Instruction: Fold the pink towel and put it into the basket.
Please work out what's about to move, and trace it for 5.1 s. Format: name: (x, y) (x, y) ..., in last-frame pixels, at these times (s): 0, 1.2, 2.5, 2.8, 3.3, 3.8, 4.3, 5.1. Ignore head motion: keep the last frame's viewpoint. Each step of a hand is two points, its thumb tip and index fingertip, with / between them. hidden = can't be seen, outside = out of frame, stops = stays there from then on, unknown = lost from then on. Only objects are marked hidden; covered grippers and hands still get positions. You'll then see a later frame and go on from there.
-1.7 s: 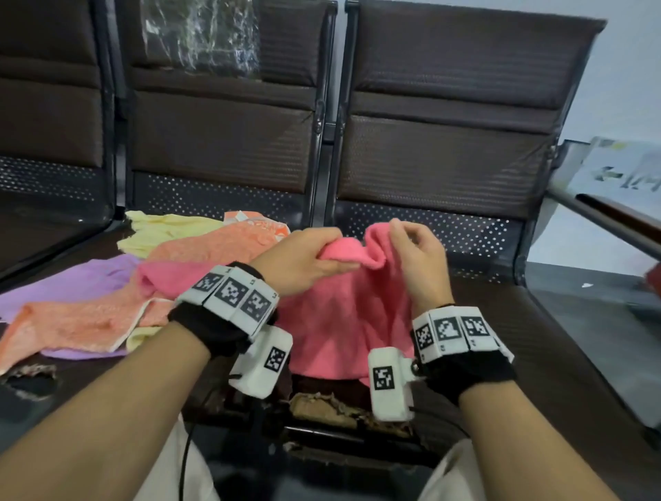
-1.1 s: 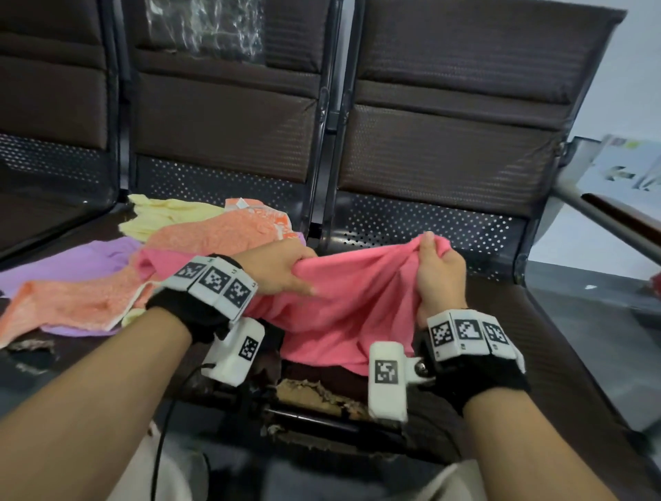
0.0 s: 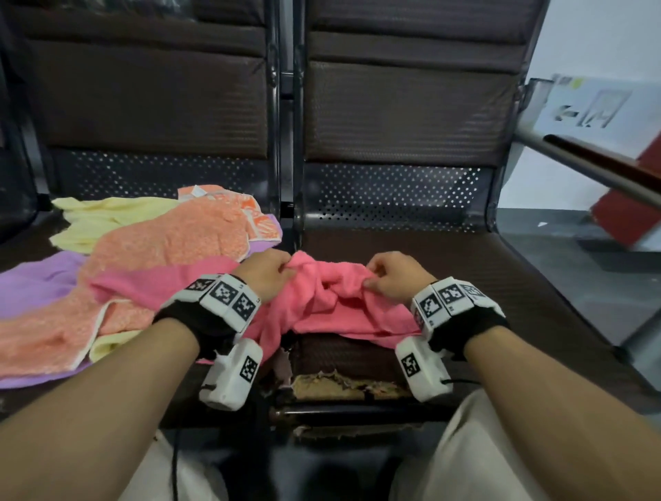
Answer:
pink towel: (315, 297) (331, 277) (318, 280) (317, 283) (300, 275) (265, 318) (279, 318) (316, 271)
left hand: (294, 268)/(284, 280) (305, 188)/(306, 206) (295, 216)/(309, 207) (312, 200)/(314, 195) (247, 200)/(272, 190) (220, 226)/(236, 250) (216, 259)/(218, 262) (196, 176)/(220, 171)
right hand: (363, 282)/(366, 277) (377, 194)/(383, 176) (320, 216)/(313, 220) (313, 216)/(317, 218) (302, 250)/(318, 228) (370, 341)/(384, 321) (403, 304)/(395, 287) (462, 168)/(463, 171)

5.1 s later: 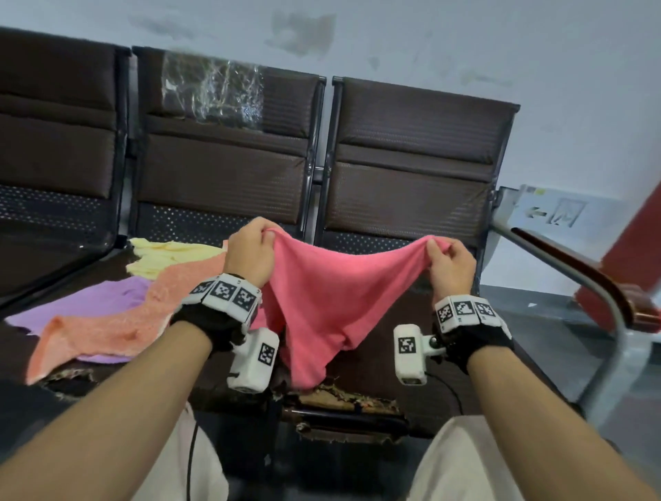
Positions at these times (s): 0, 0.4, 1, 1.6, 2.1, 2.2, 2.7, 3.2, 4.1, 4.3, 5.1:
pink towel: (328, 297) (351, 284) (344, 338) (344, 345) (344, 351) (344, 349) (344, 353) (343, 352) (345, 349) (349, 332) (360, 242)
left hand: (265, 229)/(279, 228) (247, 171)/(261, 170) (271, 250)/(286, 244) (307, 257)/(317, 258) (327, 259)/(336, 260) (328, 261)/(337, 262) (336, 262)/(347, 271) (324, 265)/(339, 268) (336, 280)/(332, 282) (327, 257)/(326, 254) (331, 214)/(344, 215)
right hand: (430, 241)/(429, 243) (456, 187)/(456, 191) (421, 268)/(428, 272) (400, 269)/(395, 261) (356, 279)/(358, 282) (355, 266)/(359, 274) (336, 274)/(342, 274) (344, 288)/(353, 290) (388, 282)/(386, 284) (392, 270)/(386, 260) (411, 236)/(399, 230)

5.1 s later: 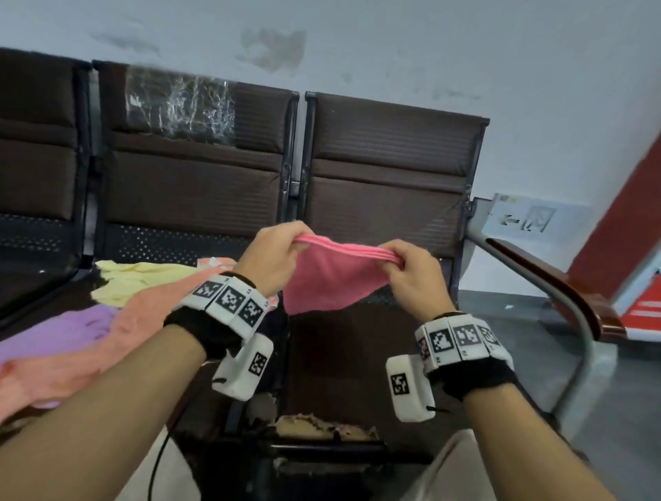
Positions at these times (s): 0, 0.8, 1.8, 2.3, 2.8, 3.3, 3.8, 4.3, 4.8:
pink towel: (333, 274) (336, 366) (333, 360) (327, 367) (324, 369) (336, 324) (631, 409) outside outside
left hand: (301, 247)/(315, 247) (312, 326)/(313, 319) (307, 385)/(317, 374) (299, 362)/(298, 364) (294, 360)/(283, 365) (351, 338)/(343, 300) (488, 330)/(471, 321) outside outside
right hand: (384, 266)/(371, 261) (368, 357)/(366, 351) (373, 381)/(354, 372) (354, 373)/(359, 362) (345, 362)/(364, 363) (355, 309)/(358, 285) (576, 308)/(588, 292) outside outside

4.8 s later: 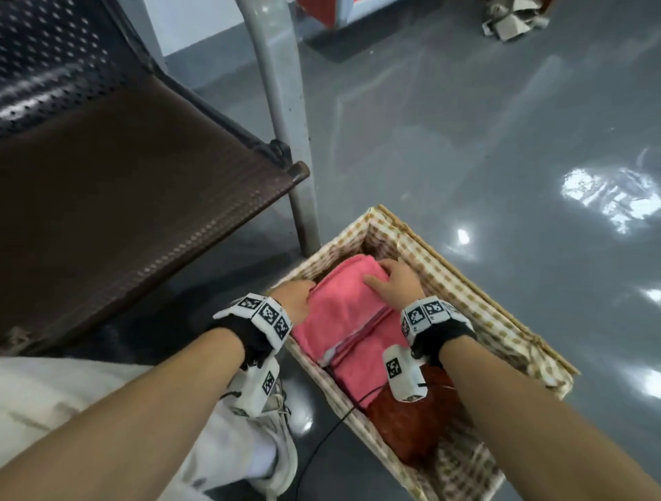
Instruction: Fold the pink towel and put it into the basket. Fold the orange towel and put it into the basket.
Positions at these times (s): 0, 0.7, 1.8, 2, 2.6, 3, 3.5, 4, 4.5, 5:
pink towel: (341, 304) (302, 367) hidden hidden hidden hidden hidden hidden hidden hidden
left hand: (316, 298)/(316, 288) (79, 198)/(105, 187) outside outside outside outside outside outside outside outside
right hand: (365, 278)/(372, 266) (176, 187)/(170, 180) outside outside unknown

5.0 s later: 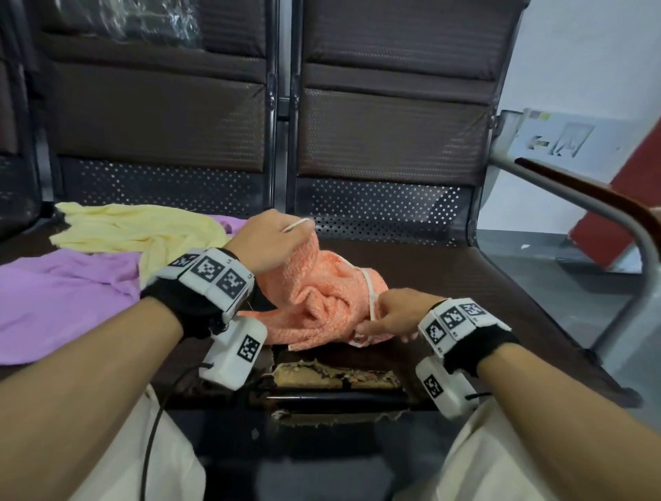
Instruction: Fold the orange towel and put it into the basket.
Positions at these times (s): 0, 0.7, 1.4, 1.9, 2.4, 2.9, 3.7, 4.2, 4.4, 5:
orange towel with white leaf pattern: (318, 297) (313, 295) (301, 280) (305, 290) (305, 294) (292, 295) (290, 321) (297, 318) (299, 307) (333, 183)
left hand: (311, 218)/(287, 248) (288, 221)/(298, 229) (289, 205)/(293, 213) (309, 220)/(320, 222) (297, 224)/(316, 219) (249, 214)/(266, 211) (164, 201)/(185, 197) (192, 216)/(212, 220) (191, 214)/(207, 208) (148, 46)/(172, 35)
right hand: (354, 333)/(386, 332) (359, 335)/(361, 332) (324, 207)/(314, 209) (317, 218)/(317, 218) (311, 223)/(325, 229) (322, 278)/(330, 282) (376, 285)/(379, 254) (408, 268)/(418, 272) (431, 227)/(435, 229) (522, 70)/(539, 47)

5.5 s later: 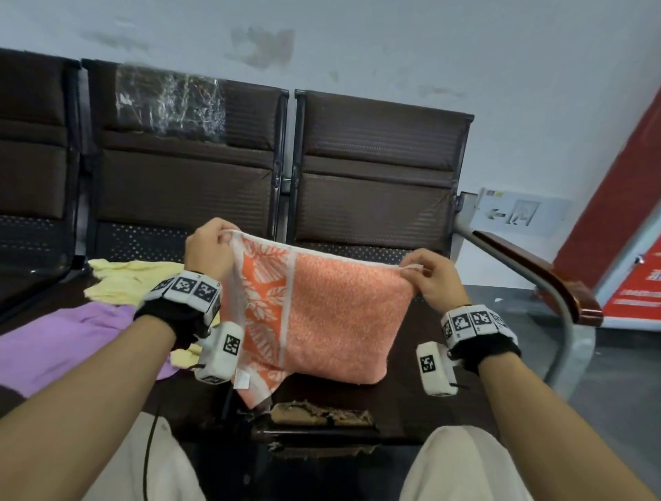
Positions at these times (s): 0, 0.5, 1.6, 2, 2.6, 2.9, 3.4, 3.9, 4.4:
orange towel with white leaf pattern: (315, 312) (320, 317) (333, 317) (325, 330) (312, 341) (313, 346) (310, 349) (314, 352) (307, 351)
left hand: (221, 238)/(238, 234) (224, 230)/(245, 227) (220, 214)/(241, 206) (247, 255)/(262, 250) (296, 270)/(297, 267) (292, 274)/(301, 272) (306, 286)/(314, 285) (314, 294)/(322, 292) (283, 282)/(297, 283)
right hand: (401, 271)/(401, 269) (410, 300)/(429, 310) (429, 240)/(437, 225) (400, 262)/(400, 275) (338, 277)/(332, 269) (333, 295)/(324, 290) (313, 296)/(320, 298) (311, 293)/(322, 297) (327, 317)/(337, 330)

